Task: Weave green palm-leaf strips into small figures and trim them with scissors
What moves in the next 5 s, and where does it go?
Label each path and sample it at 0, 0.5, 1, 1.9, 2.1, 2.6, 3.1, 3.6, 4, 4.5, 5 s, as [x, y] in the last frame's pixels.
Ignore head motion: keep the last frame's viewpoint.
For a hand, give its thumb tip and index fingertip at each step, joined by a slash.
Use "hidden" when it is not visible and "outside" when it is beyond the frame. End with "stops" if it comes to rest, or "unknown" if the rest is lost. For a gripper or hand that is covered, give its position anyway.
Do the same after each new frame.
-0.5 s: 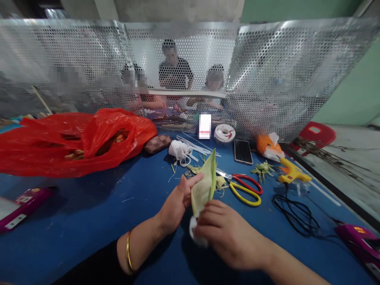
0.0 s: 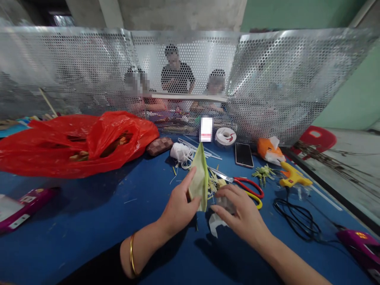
broad green palm leaf: [199, 179] [207, 179] [199, 175] [197, 180] [196, 181] [199, 184] [202, 185] [202, 186] [207, 188] stops
crumpled white tissue: [218, 219] [222, 257] stops
left hand: [203, 201]/[197, 169] [207, 201]/[190, 167] [209, 206]/[210, 206] [211, 211]/[211, 215] [210, 214]/[212, 216] [209, 206]/[210, 205] [211, 209]/[211, 207] [209, 209]/[210, 208] [211, 213]/[212, 212] [211, 205]/[209, 204] [210, 206]/[210, 207]
right hand: [213, 206]/[216, 203] [215, 196]/[221, 208] [210, 203]/[215, 209] [211, 206]/[214, 213] [209, 208]/[214, 217] [209, 211]/[217, 219] [209, 208]/[220, 220] [211, 209]/[221, 224] [213, 204]/[220, 213] [212, 204]/[223, 218] [212, 204]/[218, 213]

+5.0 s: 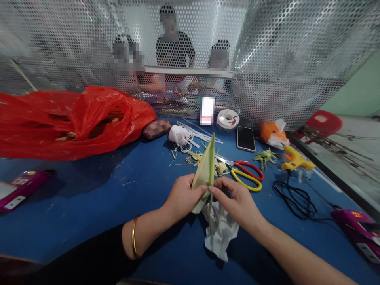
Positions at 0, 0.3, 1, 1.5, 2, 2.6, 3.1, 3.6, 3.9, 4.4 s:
broad green palm leaf: [205, 173] [209, 176] [210, 167] [214, 174] [215, 173] [216, 173] [214, 172] [215, 178] [218, 179] [214, 175]
narrow palm-leaf strip: hidden hidden [218, 214] [206, 204] [208, 207] [210, 211] [215, 217] [204, 198] [206, 197] [200, 223]
left hand: [209, 188]/[209, 189] [211, 190]/[212, 186] [205, 184]/[205, 187] [207, 190]/[205, 195] [206, 189]/[204, 192] [206, 187]/[204, 191] [202, 184]/[201, 188] [206, 186]/[209, 187] [203, 187]/[209, 188] [200, 181]/[204, 183]
right hand: [211, 186]/[217, 195] [214, 186]/[221, 197] [213, 186]/[220, 202] [216, 184]/[222, 195] [217, 184]/[221, 196] [217, 186]/[221, 200] [218, 188]/[221, 201] [211, 189]/[215, 200] [214, 185]/[216, 196] [214, 187]/[218, 202]

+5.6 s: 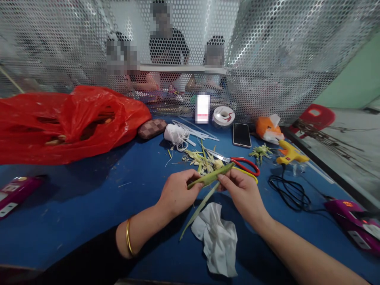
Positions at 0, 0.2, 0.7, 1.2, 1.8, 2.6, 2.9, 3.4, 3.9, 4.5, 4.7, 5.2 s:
broad green palm leaf: [210, 177] [208, 177] [204, 170] [198, 164] [190, 180] [209, 164] [212, 160] [209, 154] [209, 155] [209, 154] stops
narrow palm-leaf strip: [199, 211] [194, 214] [203, 234] [222, 229] [222, 180] stops
left hand: [201, 185]/[204, 184] [203, 182]/[206, 181] [193, 173]/[197, 176] [192, 169]/[193, 173] [197, 157]/[196, 158] [217, 173]/[215, 168] [217, 186]/[223, 175] [216, 179]/[218, 172] [217, 179]/[219, 175] [217, 181]/[218, 176] [217, 181]/[218, 176] [220, 183]/[219, 177]
right hand: [218, 175]/[222, 186] [214, 178]/[217, 191] [211, 185]/[214, 196] [235, 170]/[232, 180] [239, 156]/[243, 153] [216, 174]/[222, 184] [219, 170]/[222, 177] [216, 174]/[220, 180] [214, 176]/[220, 181] [215, 174]/[221, 181] [214, 174]/[222, 182] [214, 176]/[222, 184]

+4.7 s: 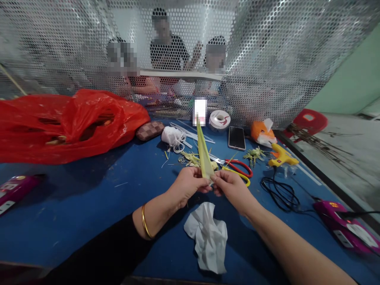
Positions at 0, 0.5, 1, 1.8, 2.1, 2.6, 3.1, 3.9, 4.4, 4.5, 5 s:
broad green palm leaf: [204, 157] [206, 156] [207, 155] [215, 154] [215, 154] [217, 154] [220, 153] [224, 163] [220, 160] [221, 162] [223, 165]
narrow palm-leaf strip: hidden hidden hidden hidden hidden hidden [214, 186] [209, 182] [209, 184] [207, 179] [211, 176]
left hand: [210, 182]/[211, 177] [213, 184]/[212, 178] [211, 178]/[214, 176] [210, 180]/[215, 178] [213, 177]/[214, 178] [210, 176]/[213, 177] [210, 175]/[210, 177] [209, 175]/[210, 179] [205, 171]/[205, 175] [205, 172]/[206, 176] [207, 175]/[210, 175]
right hand: [207, 175]/[215, 183] [207, 177]/[215, 185] [209, 176]/[216, 183] [212, 175]/[220, 183] [214, 173]/[217, 182] [211, 173]/[217, 182] [211, 176]/[217, 184] [211, 175]/[215, 183] [210, 175]/[214, 183] [210, 174]/[216, 181] [217, 168]/[220, 178]

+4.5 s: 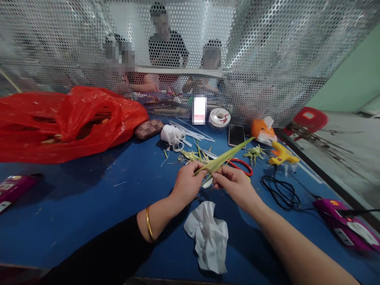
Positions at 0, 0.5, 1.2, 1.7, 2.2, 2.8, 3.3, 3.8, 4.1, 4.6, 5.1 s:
broad green palm leaf: [221, 160] [223, 163] [224, 165] [224, 166] [225, 163] [223, 167] [214, 163] [202, 156] [196, 150] [194, 166] [200, 165]
narrow palm-leaf strip: [207, 178] [212, 174] [210, 178] [209, 179] [213, 172] [210, 176] [208, 179] [217, 218] [227, 216] [213, 177] hidden
left hand: [206, 170]/[206, 175] [207, 173]/[210, 174] [205, 170]/[208, 177] [204, 169]/[207, 175] [205, 169]/[207, 176] [207, 170]/[208, 175] [202, 165]/[205, 169] [190, 157]/[194, 159] [188, 155]/[189, 160] [201, 161]/[196, 162] [208, 163]/[203, 162]
right hand: [210, 173]/[216, 180] [217, 166]/[221, 177] [210, 172]/[214, 183] [211, 174]/[213, 183] [217, 165]/[219, 176] [214, 170]/[217, 182] [214, 172]/[219, 182] [215, 178]/[219, 187] [236, 173]/[235, 180] [230, 153]/[235, 154] [199, 185]/[205, 189]

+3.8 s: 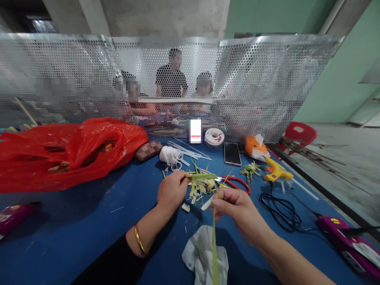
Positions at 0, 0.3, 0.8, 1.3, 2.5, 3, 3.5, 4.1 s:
broad green palm leaf: [199, 177] [193, 170] [192, 187] [197, 186] [205, 177] [207, 172] [207, 174] [203, 174]
narrow palm-leaf strip: [214, 244] [223, 241] [212, 198] hidden hidden hidden hidden hidden
left hand: [187, 178]/[192, 180] [186, 176]/[187, 181] [198, 182]/[194, 183] [204, 184]/[200, 183] [202, 194]/[200, 175] [205, 196]/[208, 197] [201, 195]/[202, 184] [208, 196]/[208, 194]
right hand: [210, 200]/[216, 209] [228, 194]/[229, 202] [226, 173]/[231, 173] [198, 208]/[204, 211] [208, 190]/[211, 197] [209, 190]/[213, 197] [211, 189]/[215, 196] [208, 191]/[212, 195]

